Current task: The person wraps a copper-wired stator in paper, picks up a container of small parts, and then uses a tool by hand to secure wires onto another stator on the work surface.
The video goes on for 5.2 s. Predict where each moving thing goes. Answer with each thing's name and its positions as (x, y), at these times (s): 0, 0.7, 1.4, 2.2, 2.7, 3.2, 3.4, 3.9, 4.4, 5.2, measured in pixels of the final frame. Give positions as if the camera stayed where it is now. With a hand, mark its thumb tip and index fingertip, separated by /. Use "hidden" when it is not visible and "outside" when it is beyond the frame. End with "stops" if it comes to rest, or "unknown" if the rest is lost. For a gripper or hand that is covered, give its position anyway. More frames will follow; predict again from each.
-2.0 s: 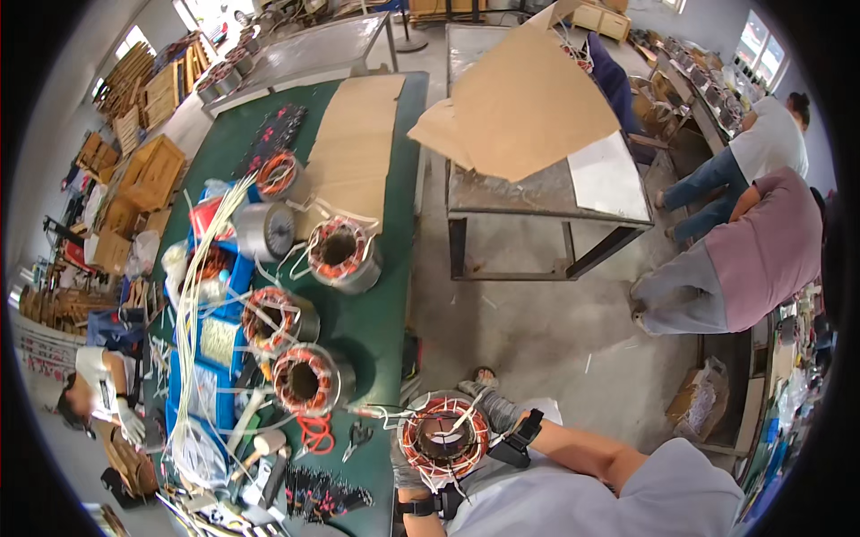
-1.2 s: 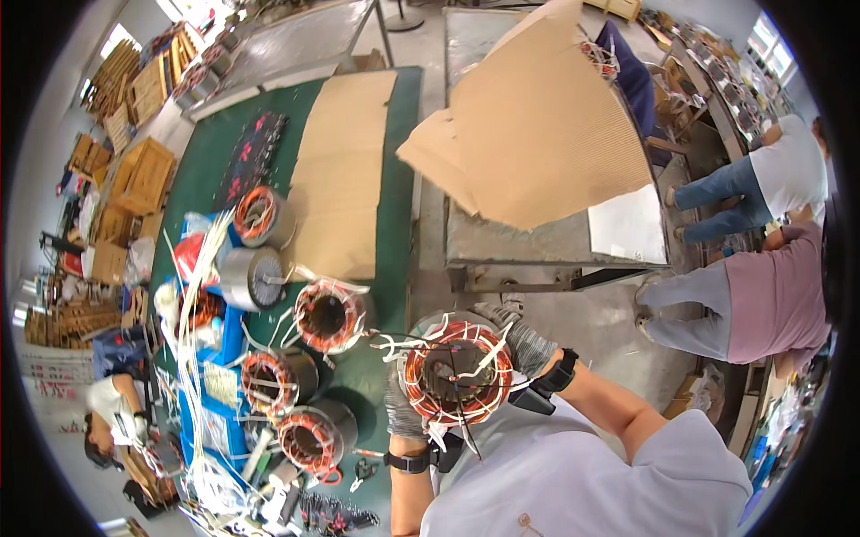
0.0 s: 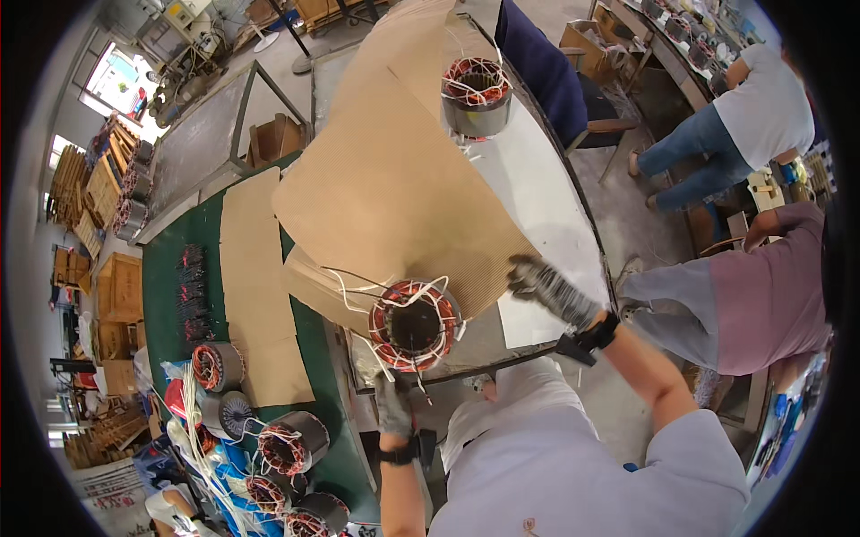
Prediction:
large brown corrugated paper sheet: (390, 195) (388, 204) (393, 237) (345, 251) (357, 227) (354, 269) (378, 269) (392, 274) (411, 274) (412, 268)
clear plastic container of white sleeves: hidden (406, 147) (406, 147) (406, 147) (406, 147) (406, 147) (412, 152) (406, 154) (408, 144) (388, 149)
left hand: (403, 381)/(401, 367) (447, 240)/(461, 212) (337, 150)/(326, 112) (249, 300)/(270, 297) (294, 218)/(290, 196) (344, 217)/(346, 198) (343, 197)/(361, 189) (381, 178)/(371, 183) (392, 179)/(388, 178) (350, 167)/(362, 170)
right hand: (523, 268)/(510, 262) (430, 175)/(431, 145) (472, 190)/(465, 185) (466, 269)/(431, 248) (444, 267)/(408, 260) (451, 183)/(458, 157) (440, 184)/(465, 149) (433, 147)/(463, 156) (410, 180)/(405, 145) (386, 141)/(381, 132)

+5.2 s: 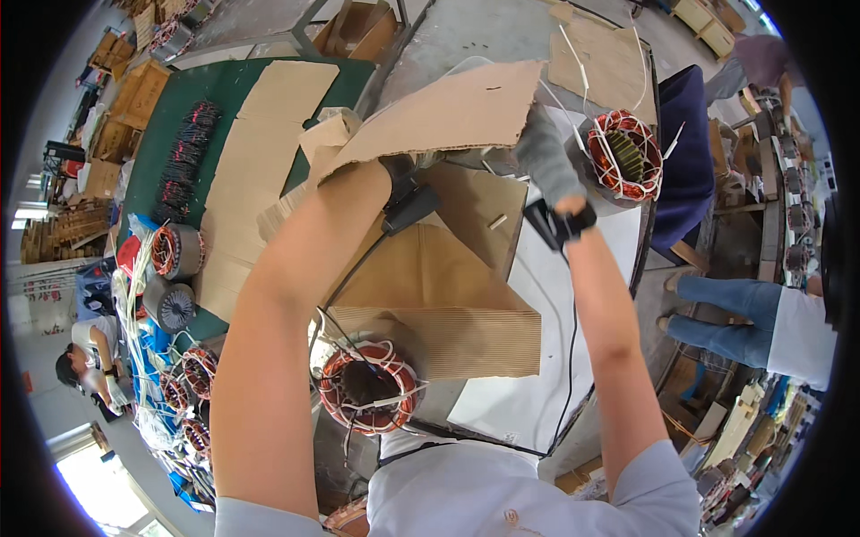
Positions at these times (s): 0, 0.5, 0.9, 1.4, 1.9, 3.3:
large brown corrugated paper sheet: (423, 268) (423, 273) (420, 276) (423, 275) (429, 277) (451, 278)
clear plastic container of white sleeves: (497, 128) (475, 122) (469, 140) (461, 165) (462, 137) hidden
left hand: (430, 119)/(442, 130) (434, 146)/(440, 146) (438, 157)/(444, 157) (460, 137)/(463, 142) stops
right hand: (490, 125)/(492, 109) (503, 248)/(500, 237) (493, 174)/(503, 138) (488, 179)/(493, 175) (498, 107)/(495, 98) (550, 189)/(546, 179)

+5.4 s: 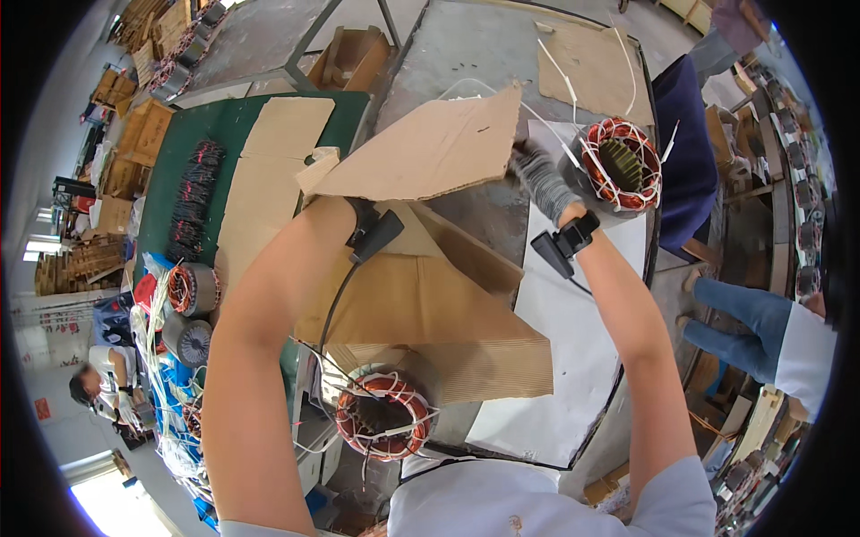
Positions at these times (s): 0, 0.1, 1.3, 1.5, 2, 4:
large brown corrugated paper sheet: (417, 295) (418, 296) (425, 228) stops
clear plastic container of white sleeves: hidden hidden (625, 333) (593, 343) (186, 292) (205, 225)
left hand: (421, 146)/(424, 152) (420, 146)/(423, 152) (88, 215)/(124, 164) (92, 328)/(105, 271) outside (319, 463)/(320, 453)
right hand: (497, 149)/(498, 150) (494, 155)/(496, 157) (690, 382)/(690, 352) (684, 402)/(665, 386) (177, 307)/(182, 296) (160, 387)/(152, 368)

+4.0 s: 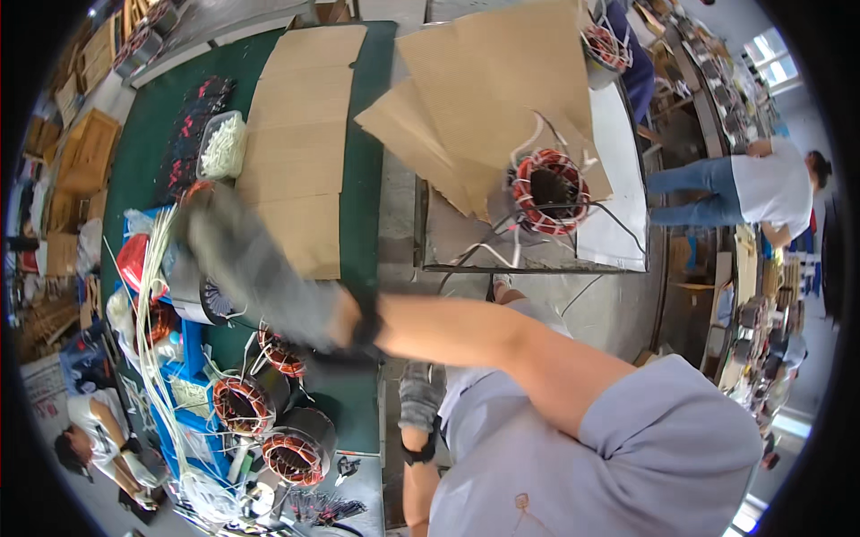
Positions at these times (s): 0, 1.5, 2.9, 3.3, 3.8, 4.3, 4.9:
left hand: (437, 371)/(433, 359) (483, 370)/(467, 357) unknown
right hand: (229, 266)/(213, 235) (580, 338)/(571, 324) (798, 373)/(804, 368) (736, 415)/(738, 415) (682, 448)/(681, 449) (723, 405)/(724, 401) (729, 300)/(726, 295)

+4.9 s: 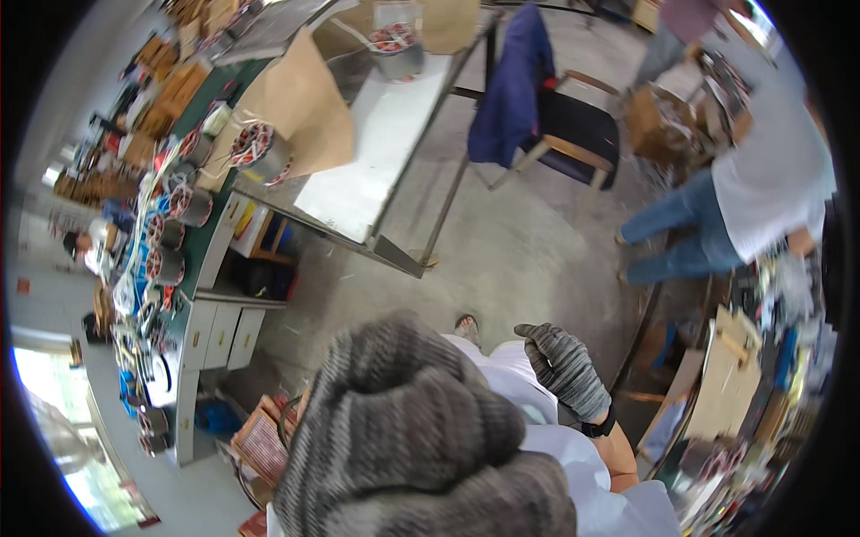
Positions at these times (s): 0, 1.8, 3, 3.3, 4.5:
copper-wound stator with white leads: (396, 51) (414, 65) (339, 356) (245, 359) (161, 379)
left hand: (500, 524)/(542, 507) (400, 85)/(395, 86) (341, 399)/(340, 380) (248, 389)/(251, 374) (165, 390)/(168, 383)
right hand: (536, 346)/(528, 332) (421, 66)/(409, 70) (329, 336)/(336, 339) (251, 335)/(256, 341) (173, 362)/(175, 360)

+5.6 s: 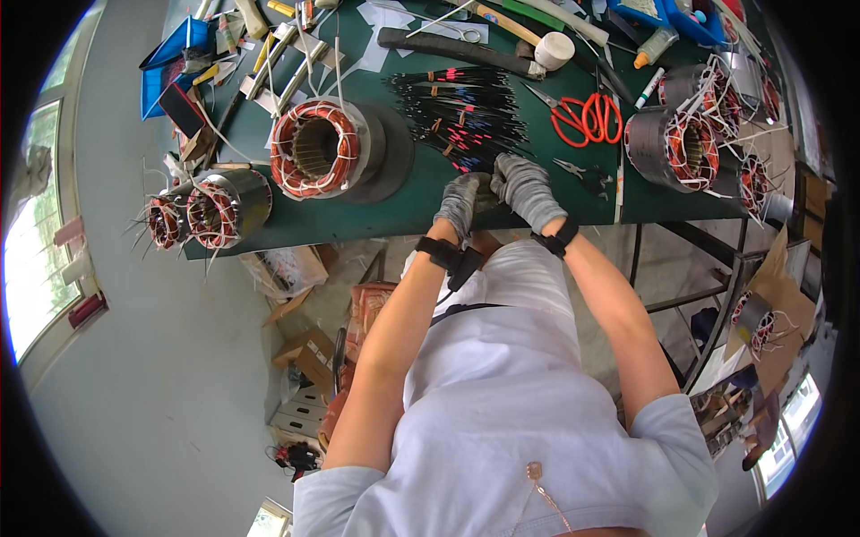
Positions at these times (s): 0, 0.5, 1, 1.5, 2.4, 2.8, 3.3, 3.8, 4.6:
copper-wound stator with white leads: (336, 149) (336, 149) (336, 149) (345, 141) (323, 167) stops
thin black lead wire: hidden hidden hidden hidden (186, 342) (397, 171) (399, 181) (405, 189) (408, 199)
left hand: (478, 176)/(489, 177) (475, 177)/(483, 176) (363, 245)/(368, 240) (293, 174)/(300, 168) (222, 277)/(208, 237) (384, 175)/(390, 166) (393, 187)/(397, 178) (395, 197)/(398, 187) (390, 207)/(400, 190)
right hand: (493, 178)/(496, 172) (508, 230)/(511, 205) (493, 266)/(492, 250) (393, 173)/(392, 157) (397, 199)/(417, 168) (414, 195)/(417, 186) (412, 175)/(415, 169) (417, 187)/(417, 186) (409, 202)/(419, 187)

